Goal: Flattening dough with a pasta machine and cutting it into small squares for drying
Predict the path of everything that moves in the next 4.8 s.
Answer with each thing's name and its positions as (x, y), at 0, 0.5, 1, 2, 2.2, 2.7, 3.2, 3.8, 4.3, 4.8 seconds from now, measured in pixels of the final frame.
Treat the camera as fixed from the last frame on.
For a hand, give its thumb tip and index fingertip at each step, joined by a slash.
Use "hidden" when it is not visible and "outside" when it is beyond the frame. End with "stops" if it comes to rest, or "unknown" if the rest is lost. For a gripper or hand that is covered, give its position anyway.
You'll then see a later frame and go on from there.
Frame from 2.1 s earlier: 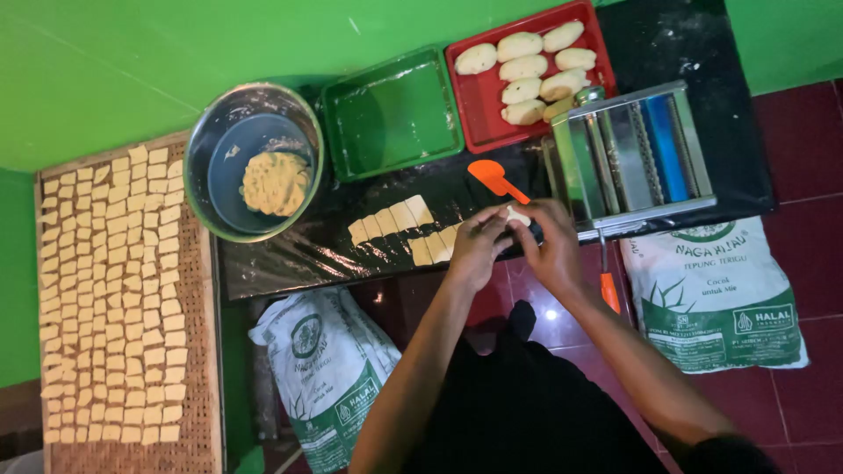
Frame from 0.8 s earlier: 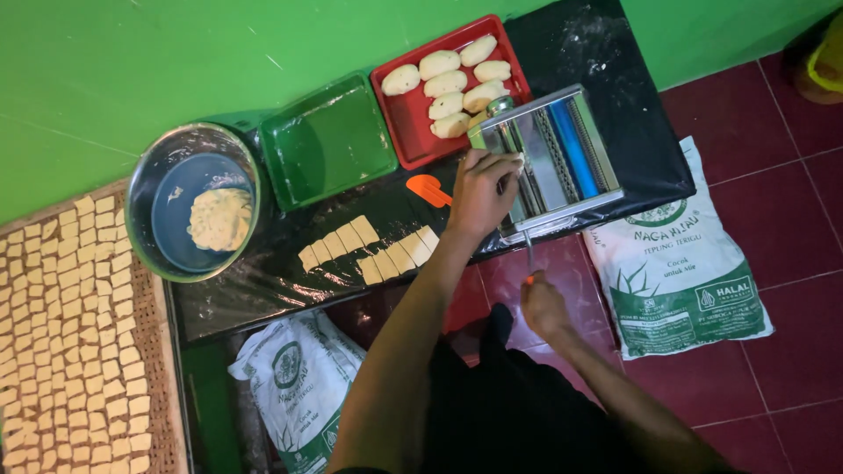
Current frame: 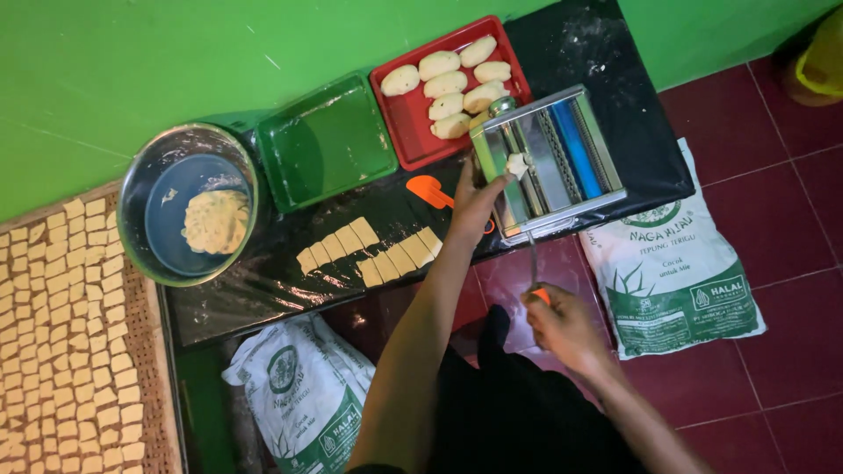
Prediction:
pasta machine crank with orange handle: (540, 298) (614, 271) (564, 272) (503, 307) (547, 302) (608, 268) (525, 288) (532, 292) stops
oval piece of dough: (516, 166) (515, 166) (515, 166) (515, 166) (515, 166) (483, 176) (453, 185) (393, 228) (389, 220) (387, 217)
left hand: (521, 170)/(474, 150) (493, 175)/(498, 170) (487, 174)/(488, 168) (482, 167)/(494, 164) (476, 164)/(493, 168) (481, 171)/(486, 164) (447, 181)/(445, 170) (388, 233)/(389, 215) (377, 223)/(386, 203) (372, 230)/(375, 216)
right hand: (528, 297)/(527, 309) (599, 272)/(604, 280) (555, 273)/(561, 278) (494, 308)/(489, 322) (531, 304)/(528, 319) (592, 268)/(598, 277) (505, 291)/(524, 300) (421, 212)/(422, 214) (411, 221)/(413, 215) (407, 210)/(404, 203)

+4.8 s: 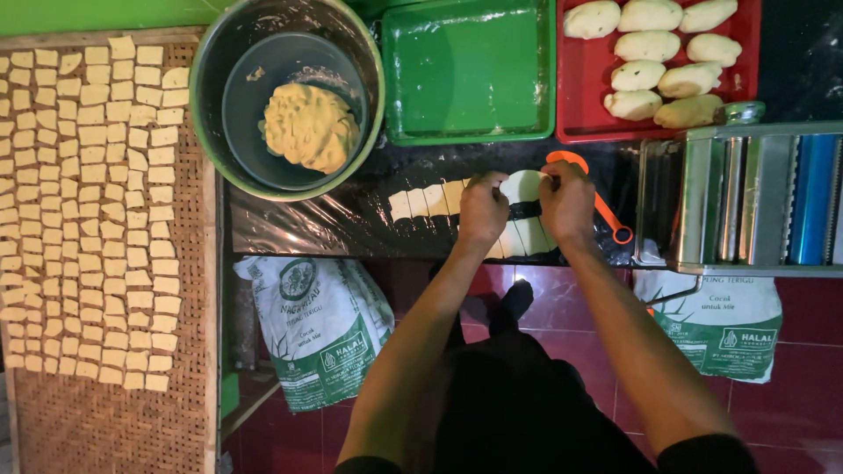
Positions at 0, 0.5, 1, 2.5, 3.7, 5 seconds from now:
orange plastic spatula: (590, 188) (575, 182) (570, 185) (531, 224) (599, 182) (552, 187)
left hand: (497, 196)/(507, 179) (500, 202)/(505, 190) (508, 211)/(509, 187) (510, 207)/(513, 186) (505, 197)/(506, 191) (524, 206)/(533, 188)
right hand: (546, 181)/(544, 172) (575, 196)/(595, 190) (568, 199)/(578, 216) (548, 253)/(551, 228) (583, 225)/(599, 203) (569, 225)/(569, 202)

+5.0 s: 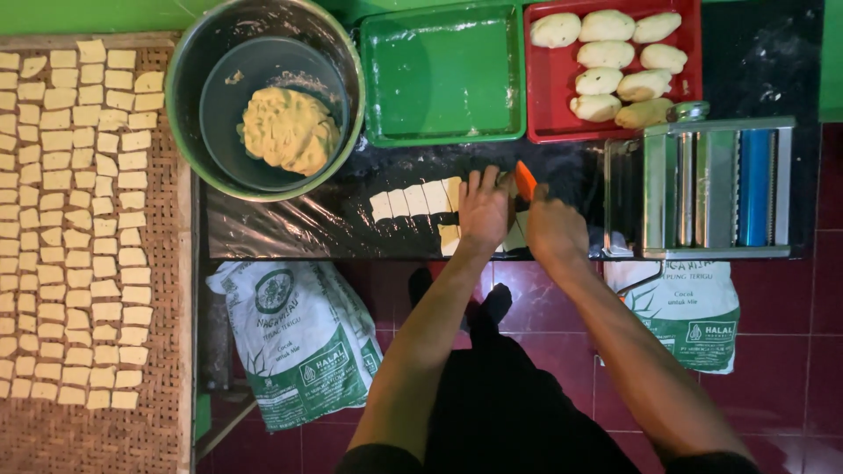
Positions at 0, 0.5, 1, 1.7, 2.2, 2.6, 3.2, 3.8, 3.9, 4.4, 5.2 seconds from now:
orange plastic spatula: (527, 182) (575, 165) (574, 182) stops
small dough square: (381, 205) (381, 205) (381, 205) (381, 205) (381, 205) (381, 205) (381, 205) (390, 204) (392, 204) (362, 213) (216, 374)
small dough square: (398, 203) (398, 203) (398, 203) (398, 203) (398, 203) (398, 203) (398, 203) (389, 202) (387, 201) (378, 200) (230, 336)
tiny dough scrap: hidden hidden (463, 199) (443, 218) (261, 171) hidden hidden hidden hidden hidden hidden
left hand: (502, 199)/(510, 182) (495, 193)/(506, 172) (467, 207)/(471, 192) (438, 222)/(448, 217) (272, 160)/(268, 152) (281, 156)/(284, 147) (327, 198)/(330, 188) (379, 211)/(375, 206) (377, 210)/(377, 205) (346, 216)/(344, 211) (205, 380)/(201, 381)
right hand: (545, 214)/(544, 194) (583, 203)/(586, 176) (524, 193)/(526, 187) (447, 224)/(445, 220) (382, 226)/(368, 214) (419, 243)/(409, 235) (409, 210)/(409, 192) (397, 205)/(401, 198) (400, 203)/(400, 198) (376, 205)/(369, 202) (212, 352)/(207, 350)

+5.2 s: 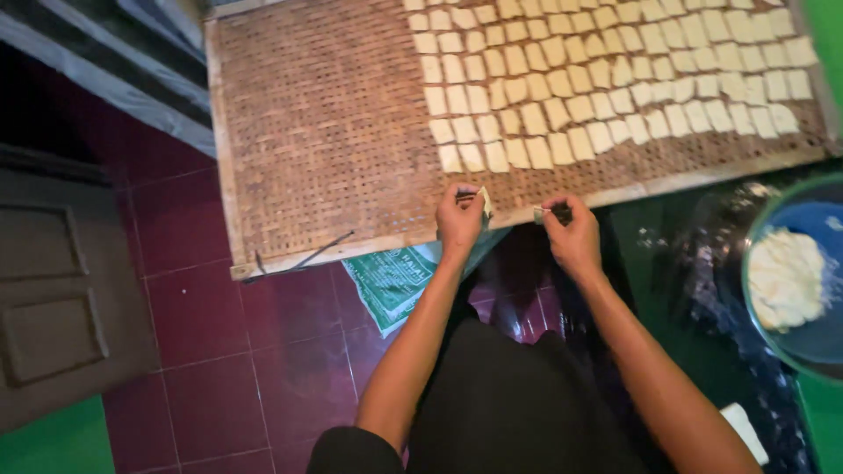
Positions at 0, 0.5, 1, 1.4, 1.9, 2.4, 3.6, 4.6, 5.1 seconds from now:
small dough square: (485, 201) (445, 164) (444, 162) (444, 163) (444, 163) (446, 162) (471, 175) stops
small dough square: (539, 215) (466, 167) (464, 167) (461, 167) (460, 159) (480, 163) stops
small dough square: (744, 377) (744, 377) (744, 377) (744, 377) (744, 377) (744, 377) (744, 377) (754, 384) (762, 392)
small dough square: (756, 398) (756, 398) (756, 398) (756, 398) (756, 398) (756, 398) (756, 398) (765, 400) (773, 413)
left hand: (481, 196)/(478, 191) (439, 162)/(438, 156) (439, 162)/(436, 150) (441, 164)/(440, 152) (436, 163)/(438, 153) (440, 160)/(440, 152) (624, 275)/(631, 272) (737, 384)/(753, 370) (758, 387)/(759, 381)
right hand: (544, 215)/(544, 209) (471, 163)/(468, 155) (470, 163)/(467, 156) (464, 162)/(468, 158) (458, 169)/(458, 165) (450, 181)/(451, 168) (669, 311)/(666, 302) (751, 404)/(767, 402) (776, 416)/(783, 417)

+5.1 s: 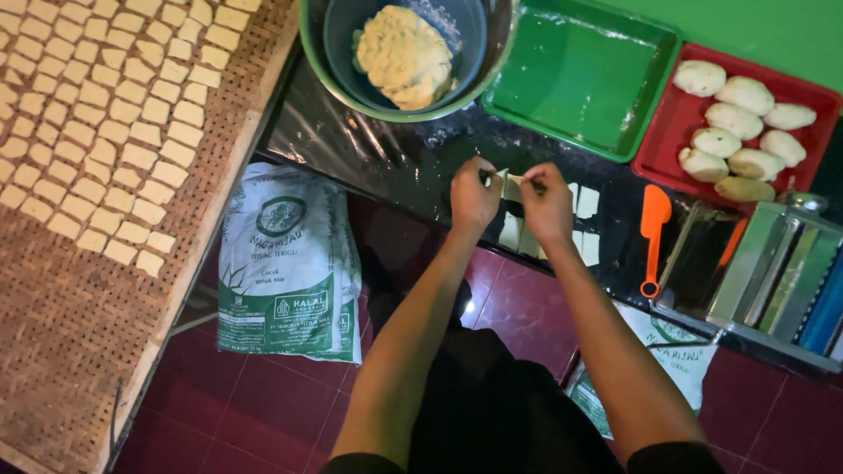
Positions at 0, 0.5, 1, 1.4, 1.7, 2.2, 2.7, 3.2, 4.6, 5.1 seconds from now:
small dough square: (499, 180) (438, 215) (301, 250) hidden hidden hidden hidden hidden hidden hidden
small dough square: (515, 187) (458, 196) (290, 233) (217, 264) (197, 272) (167, 283) (173, 281) (179, 278) (187, 252) (189, 257)
left hand: (495, 179)/(491, 175) (433, 192)/(441, 186) (295, 218)/(297, 212) (216, 263)/(219, 257) (197, 271)/(199, 266) (171, 279)/(174, 276) (184, 277)/(189, 276) (181, 279)/(188, 277) (194, 250)/(194, 244) (192, 254)/(192, 252)
right hand: (523, 184)/(525, 181) (470, 177)/(470, 171) (296, 213)/(297, 200) (257, 253)/(254, 241) (238, 258)/(238, 249) (212, 270)/(208, 262) (214, 271)/(209, 267) (219, 266)/(219, 262) (219, 253)/(221, 244) (225, 255)/(226, 248)

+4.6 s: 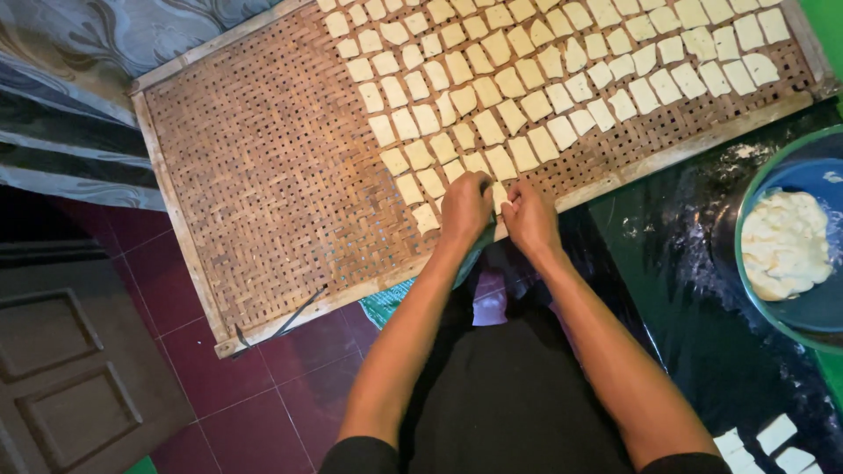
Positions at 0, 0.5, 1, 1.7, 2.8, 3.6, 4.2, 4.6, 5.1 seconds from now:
small dough square: (499, 196) (497, 201) (515, 189) (515, 189) (515, 189) (515, 189) (515, 189) hidden hidden
small dough square: (753, 448) (753, 448) (753, 448) hidden (759, 452) (664, 350) (569, 250) hidden hidden
small dough square: (766, 470) (766, 470) (766, 470) hidden (767, 462) (712, 359) (599, 232) (533, 195) (525, 187)
left hand: (489, 191)/(490, 184) (487, 194)/(487, 192) (495, 202)/(493, 201) (618, 303)/(631, 292) (736, 423)/(744, 421) (683, 321)/(685, 312) (585, 220)/(583, 213) (514, 188)/(512, 184) (507, 183)/(507, 178)
right hand: (504, 210)/(511, 204) (504, 214)/(509, 210) (549, 220)/(542, 215) (744, 403)/(740, 395) (733, 433)/(743, 433) (706, 333)/(710, 327) (599, 239)/(599, 230) (538, 209)/(544, 200) (528, 206)/(532, 201)

